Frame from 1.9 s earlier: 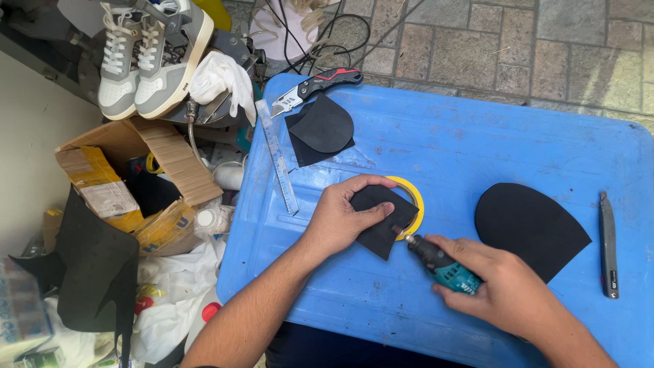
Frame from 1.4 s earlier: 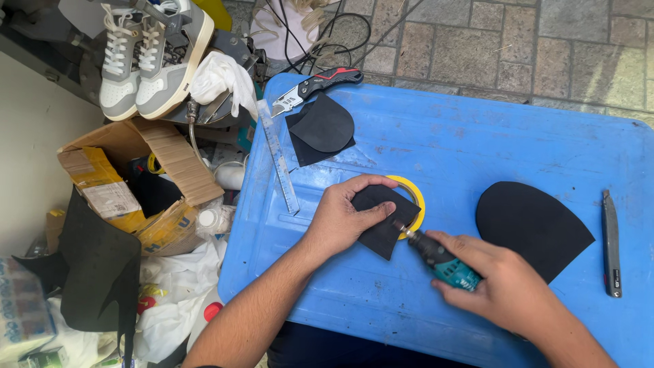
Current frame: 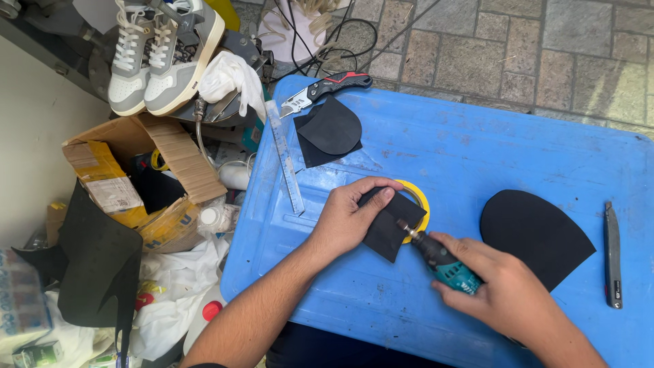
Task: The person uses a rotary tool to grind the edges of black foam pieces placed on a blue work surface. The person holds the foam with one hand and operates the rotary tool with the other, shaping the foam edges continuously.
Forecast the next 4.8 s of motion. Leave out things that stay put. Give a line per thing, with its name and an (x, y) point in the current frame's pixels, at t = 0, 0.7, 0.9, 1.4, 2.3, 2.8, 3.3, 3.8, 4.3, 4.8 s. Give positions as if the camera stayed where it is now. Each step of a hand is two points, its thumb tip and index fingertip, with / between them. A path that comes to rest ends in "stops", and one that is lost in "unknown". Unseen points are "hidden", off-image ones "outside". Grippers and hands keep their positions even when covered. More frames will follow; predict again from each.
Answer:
teal and black rotary tool: (462, 279) (453, 284) (461, 278) (460, 275) (451, 281) (489, 279) (464, 289) (461, 276) (454, 286) (459, 280)
black heel-shaped foam piece: (392, 223) (391, 221) (391, 222) (392, 221) (392, 223) (382, 210) (385, 231) (394, 218) stops
left hand: (391, 192)/(401, 188) (390, 191)/(400, 187) (389, 192)/(398, 188) (390, 192)/(400, 188) (390, 192)/(401, 189) (377, 209)/(382, 173) (385, 203)/(377, 202) (390, 201)/(395, 187) stops
right hand: (434, 288)/(430, 230) (429, 296)/(422, 240) (435, 288)/(430, 229) (430, 284)/(430, 228) (424, 288)/(424, 232) (463, 292)/(462, 231) (437, 302)/(427, 241) (434, 287)/(432, 225) (429, 297)/(421, 240) (430, 287)/(427, 228)

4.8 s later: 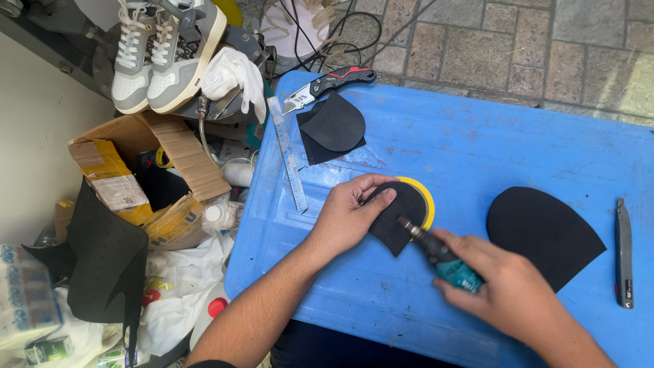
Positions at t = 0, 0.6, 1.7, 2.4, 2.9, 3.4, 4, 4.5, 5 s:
teal and black rotary tool: (463, 277) (456, 278) (450, 278) (454, 260) (446, 261) (441, 271) (455, 259) (451, 267) (447, 275)
left hand: (392, 194)/(399, 184) (389, 188)/(396, 185) (385, 184)/(394, 182) stops
right hand: (433, 284)/(430, 225) (431, 289)/(425, 231) (425, 288)/(420, 229) (429, 265)/(436, 211) (423, 268)/(425, 212) (420, 281)/(418, 220) (426, 266)/(433, 211) (429, 275)/(428, 218) (425, 281)/(425, 223)

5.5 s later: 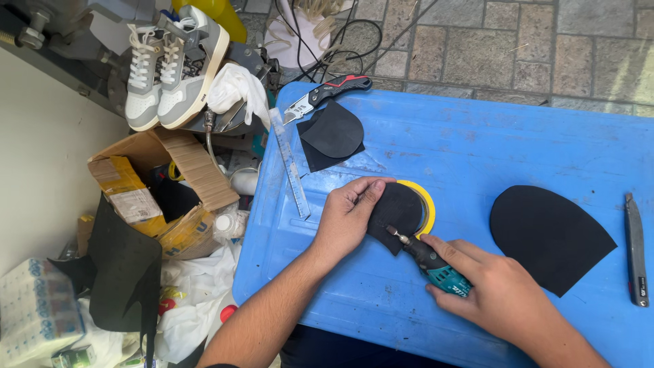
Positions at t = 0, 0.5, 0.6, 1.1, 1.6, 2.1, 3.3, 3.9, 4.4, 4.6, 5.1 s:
teal and black rotary tool: (452, 282) (453, 282) (455, 271) (501, 268) (496, 266) (464, 267) (457, 254) (475, 267) (476, 279) (513, 255) (540, 224)
black heel-shaped foam piece: (394, 216) (395, 216) (396, 216) (389, 212) (379, 198) (406, 200) (407, 198) (399, 224) (397, 208) (387, 200) (391, 137)
left hand: (382, 185)/(395, 184) (383, 186)/(395, 185) (384, 187)/(397, 187) (395, 208)/(393, 186) (375, 177)/(376, 164) (380, 182)/(397, 171) (382, 187)/(398, 168) (393, 194)/(414, 193) (387, 186)/(402, 172) (390, 205)/(388, 170) (373, 146)/(363, 117)
right hand: (428, 291)/(420, 234) (428, 292)/(421, 232) (433, 275)/(431, 220) (493, 267)/(467, 218) (492, 265)/(465, 221) (439, 278)/(442, 218) (427, 258)/(439, 198) (449, 283)/(433, 222) (452, 297)/(439, 231) (509, 243)/(486, 198) (555, 218)/(520, 161)

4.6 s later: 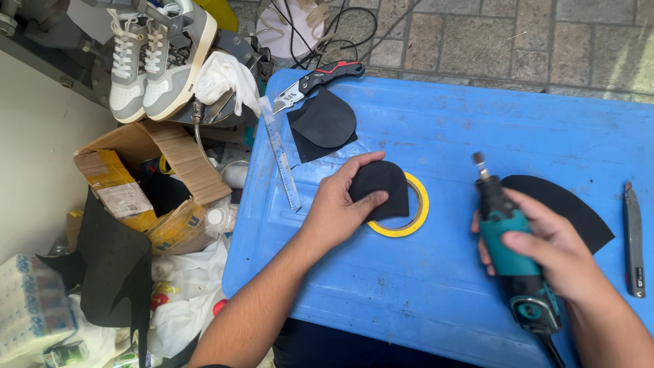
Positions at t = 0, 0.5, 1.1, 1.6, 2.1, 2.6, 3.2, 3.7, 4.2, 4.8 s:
teal and black rotary tool: (508, 246) (536, 214) (574, 218) (569, 221) (534, 231) (567, 218) (550, 225) (532, 230) (495, 244) (481, 255)
black heel-shaped foam piece: (379, 191) (384, 126) (462, 130) stops
black heel-shaped foam piece: (326, 120) (326, 120) (326, 120) (347, 123) (371, 151) (425, 216) (416, 211) (428, 206) (387, 175) (391, 177)
left hand: (382, 196)/(380, 160) (365, 135)/(354, 105) (546, 317)/(537, 235) (369, 136)/(334, 98) (382, 187)/(360, 111) (472, 280)/(485, 217) (505, 289)/(490, 238) (443, 243)/(403, 172) (400, 161)/(394, 156) (406, 163)/(401, 164)
right hand: (504, 234)/(481, 188) (552, 207)/(517, 149) (594, 199)/(564, 158) (592, 205)/(561, 159) (535, 214)/(515, 172) (600, 189)/(576, 159) (579, 201)/(565, 167) (543, 210)/(536, 176) (475, 238)/(477, 187) (458, 261)/(453, 209)

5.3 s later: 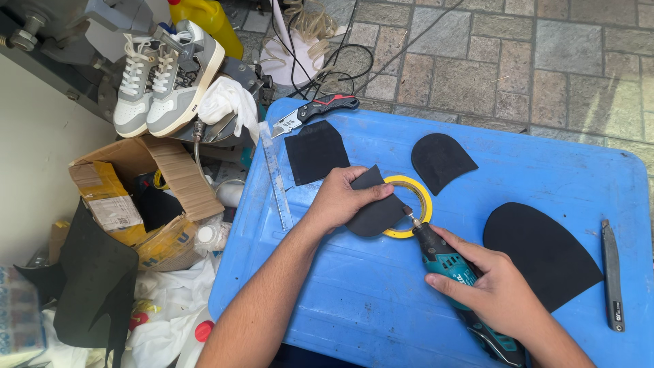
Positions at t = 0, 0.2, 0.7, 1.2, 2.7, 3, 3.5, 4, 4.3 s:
teal and black rotary tool: (454, 278) (453, 278) (453, 276) (454, 278) (451, 283) (440, 292) (448, 281) (435, 292) (436, 291)
right hand: (427, 281)/(430, 230) (428, 281)/(429, 230) (428, 281)/(432, 232) (429, 281)/(433, 230) (423, 285)/(426, 232) (414, 297)/(413, 241) (419, 286)/(425, 232) (410, 301)/(406, 242) (413, 296)/(413, 238)

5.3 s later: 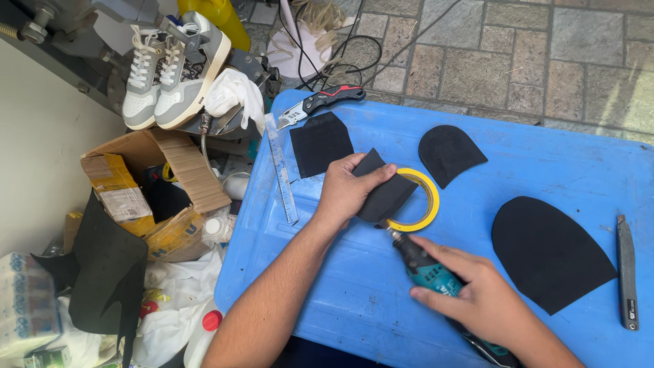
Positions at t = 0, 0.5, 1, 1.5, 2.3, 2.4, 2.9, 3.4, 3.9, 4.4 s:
teal and black rotary tool: (440, 288) (447, 284) (461, 273) (447, 281) (447, 279) (440, 285) (438, 285) (437, 290) (445, 284) (436, 290)
right hand: (413, 296)/(411, 233) (416, 288)/(419, 231) (437, 277)/(441, 223) (420, 287)/(423, 231) (420, 284)/(424, 228) (416, 294)/(414, 231) (405, 292)/(408, 230) (408, 300)/(403, 236) (413, 288)/(417, 228) (408, 302)/(402, 236)

